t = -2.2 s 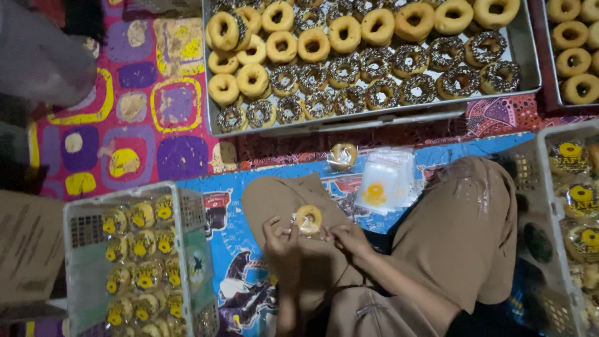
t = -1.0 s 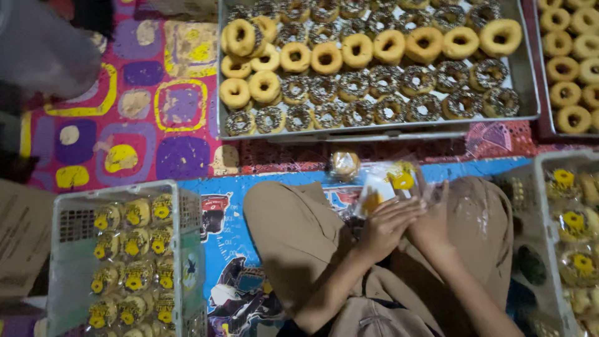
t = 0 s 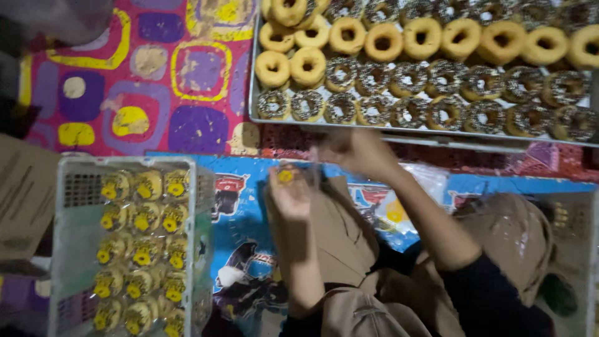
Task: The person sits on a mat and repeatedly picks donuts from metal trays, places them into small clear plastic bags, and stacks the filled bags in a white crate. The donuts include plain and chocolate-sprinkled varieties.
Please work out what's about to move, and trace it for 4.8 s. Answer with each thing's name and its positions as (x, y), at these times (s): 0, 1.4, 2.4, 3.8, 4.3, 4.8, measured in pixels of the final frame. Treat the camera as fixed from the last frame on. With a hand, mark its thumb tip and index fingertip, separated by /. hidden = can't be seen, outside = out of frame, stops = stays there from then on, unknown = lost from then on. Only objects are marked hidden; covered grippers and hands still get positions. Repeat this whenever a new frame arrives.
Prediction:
chocolate-sprinkled donut: hidden (417, 226) (387, 243) (404, 287) (381, 230) (359, 259)
clear plastic bag with yellow logo: (292, 177) (374, 217) (385, 241) (409, 281) (379, 230) (358, 257)
left hand: (271, 170)/(276, 162) (357, 208)/(367, 193) (401, 269)/(403, 190) (409, 294)/(416, 282) (380, 291)/(353, 241) (352, 235)/(357, 237)
right hand: (318, 155)/(331, 152) (429, 254)/(453, 234) (445, 293)/(492, 294) (426, 267)/(430, 257) (371, 254)/(392, 204) (373, 229)/(370, 230)

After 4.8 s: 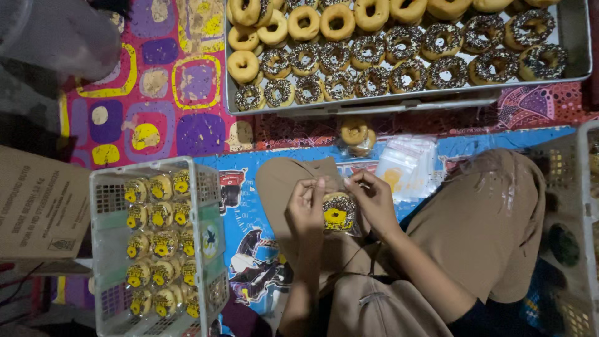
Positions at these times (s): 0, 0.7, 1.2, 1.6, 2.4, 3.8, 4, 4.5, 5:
bagged donut: (354, 131) (354, 131) (354, 131) (365, 130) (396, 128) (377, 132) (412, 135) outside outside
bagged donut: (365, 141) (365, 141) (365, 141) (365, 141) hidden hidden (420, 142) hidden hidden
chocolate-sprinkled donut: (338, 212) (320, 196) (309, 197) (398, 165) (428, 186) outside stops
clear plastic bag with yellow logo: (337, 210) (319, 194) (309, 198) (398, 165) (428, 186) outside stops
left hand: (320, 183)/(327, 186) (290, 168)/(292, 171) (294, 201)/(294, 205) (355, 142)/(362, 117) (452, 182)/(447, 166) (375, 140)/(368, 130) (417, 157)/(408, 125) (528, 224)/(527, 207) (460, 186)/(469, 185)
right hand: (349, 183)/(348, 185) (326, 162)/(326, 162) (333, 205)/(336, 190) (403, 172)/(410, 158) (462, 180)/(479, 162) outside outside outside outside

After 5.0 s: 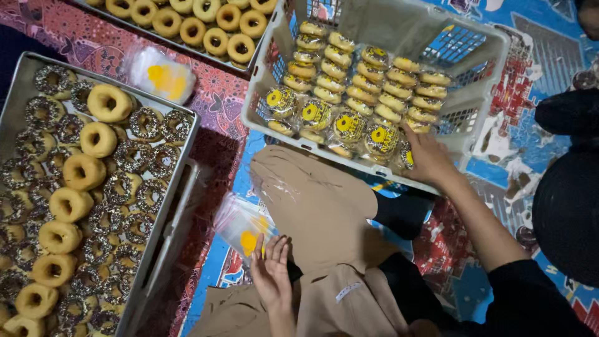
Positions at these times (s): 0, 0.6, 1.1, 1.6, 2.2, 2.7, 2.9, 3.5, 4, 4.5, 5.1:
bagged donut: (407, 157) (413, 169) stops
chocolate-sprinkled donut: hidden hidden (87, 205) (87, 205) (88, 151) (77, 244) (134, 296) outside outside outside outside
clear plastic bag with yellow logo: hidden hidden hidden (180, 263) outside outside outside outside outside outside outside
left hand: (253, 253)/(262, 233) (229, 311)/(232, 292) outside (221, 296)/(200, 281) outside outside outside outside outside outside/(226, 330) outside
right hand: (404, 175)/(410, 124) (275, 224)/(264, 216) (250, 261)/(251, 260) (214, 282)/(199, 263) (102, 153)/(80, 139) (117, 230)/(95, 193) (172, 277)/(149, 228) outside/(208, 321) outside outside (239, 218)/(242, 209)

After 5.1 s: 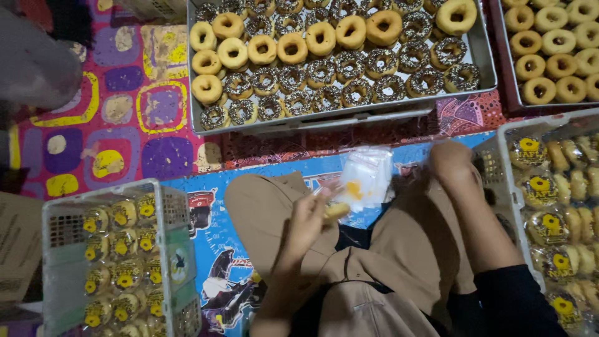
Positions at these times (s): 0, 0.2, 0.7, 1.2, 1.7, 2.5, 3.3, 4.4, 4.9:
chocolate-sprinkled donut: (334, 211) (319, 181) (311, 214) (284, 217) (321, 162) (318, 165) stops
clear plastic bag with yellow logo: (332, 209) (317, 181) (312, 213) (285, 220) (321, 163) stops
clear plastic bag with yellow logo: hidden hidden hidden hidden hidden (393, 167) (395, 185) (281, 149) (287, 138)
left hand: (325, 195)/(337, 191) (299, 187)/(297, 170) (290, 187)/(294, 191) (269, 219)/(269, 219) (324, 161)/(312, 150) (393, 179)/(390, 178) (369, 178)/(370, 162) (260, 144)/(264, 137) (266, 136)/(281, 124)
right hand: (431, 159)/(436, 157) (369, 190)/(361, 147) (319, 192)/(316, 185) (306, 218)/(306, 227) (362, 177)/(363, 177) (388, 190)/(384, 179) (411, 199)/(411, 190) (377, 71)/(407, 68) (374, 55)/(396, 43)

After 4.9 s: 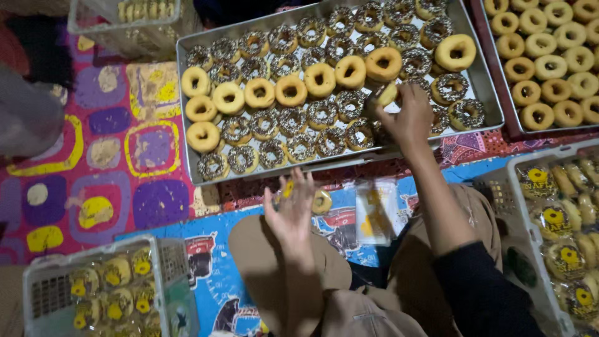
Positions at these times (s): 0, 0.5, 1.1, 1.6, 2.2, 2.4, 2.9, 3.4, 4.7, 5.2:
chocolate-sprinkled donut: (383, 97) (318, 212) (331, 223) (382, 304) (320, 268) (320, 236) (317, 271) (287, 254) (315, 207) (315, 210)
clear plastic bag with yellow logo: (289, 192) (310, 208) (327, 220) (382, 300) (318, 262) (317, 237) (316, 268) (287, 255) (315, 207) (315, 210)
left hand: (267, 192)/(282, 178) (297, 223)/(293, 194) (325, 232)/(340, 208) (377, 279)/(376, 281) (305, 266)/(316, 254) (304, 275)/(291, 248) (288, 256)/(295, 253) (277, 277)/(272, 279) (322, 226)/(310, 214) (341, 233)/(337, 198)
right hand: (375, 106)/(396, 94) (332, 242)/(336, 216) (363, 286)/(361, 286) (382, 305)/(374, 289) (431, 210)/(425, 187) (339, 272)/(343, 218) (321, 258)/(318, 253) (303, 260)/(307, 270) (360, 218)/(360, 209) (357, 250)/(357, 207)

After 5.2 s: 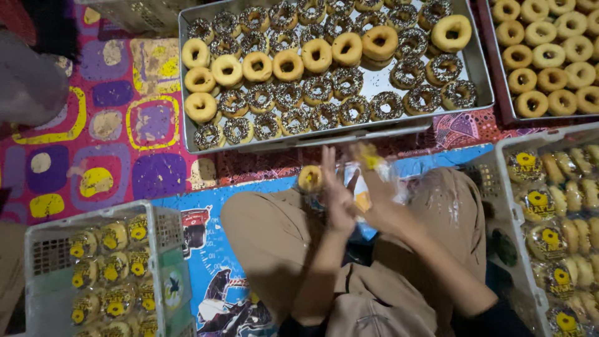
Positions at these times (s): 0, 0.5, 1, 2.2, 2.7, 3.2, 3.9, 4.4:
chocolate-sprinkled donut: (347, 82) (341, 75) (311, 184) (334, 268) (287, 213) (296, 243) (285, 248) (307, 178)
clear plastic bag with yellow logo: (372, 164) (269, 172) (291, 171) (335, 253) (289, 207) (301, 238) (288, 248) (307, 179)
left hand: (331, 186)/(330, 156) (246, 175)/(253, 165) (265, 172)/(276, 158) (333, 239)/(330, 235) (272, 215)/(262, 191) (278, 208)/(287, 210) (272, 252)/(271, 259) (300, 176)/(293, 168)
right hand: (345, 207)/(348, 163) (334, 92)/(357, 73) (325, 208)/(333, 179) (337, 244)/(326, 234) (375, 200)/(355, 155) (306, 216)/(302, 194) (303, 247)/(305, 259) (343, 198)/(342, 194)

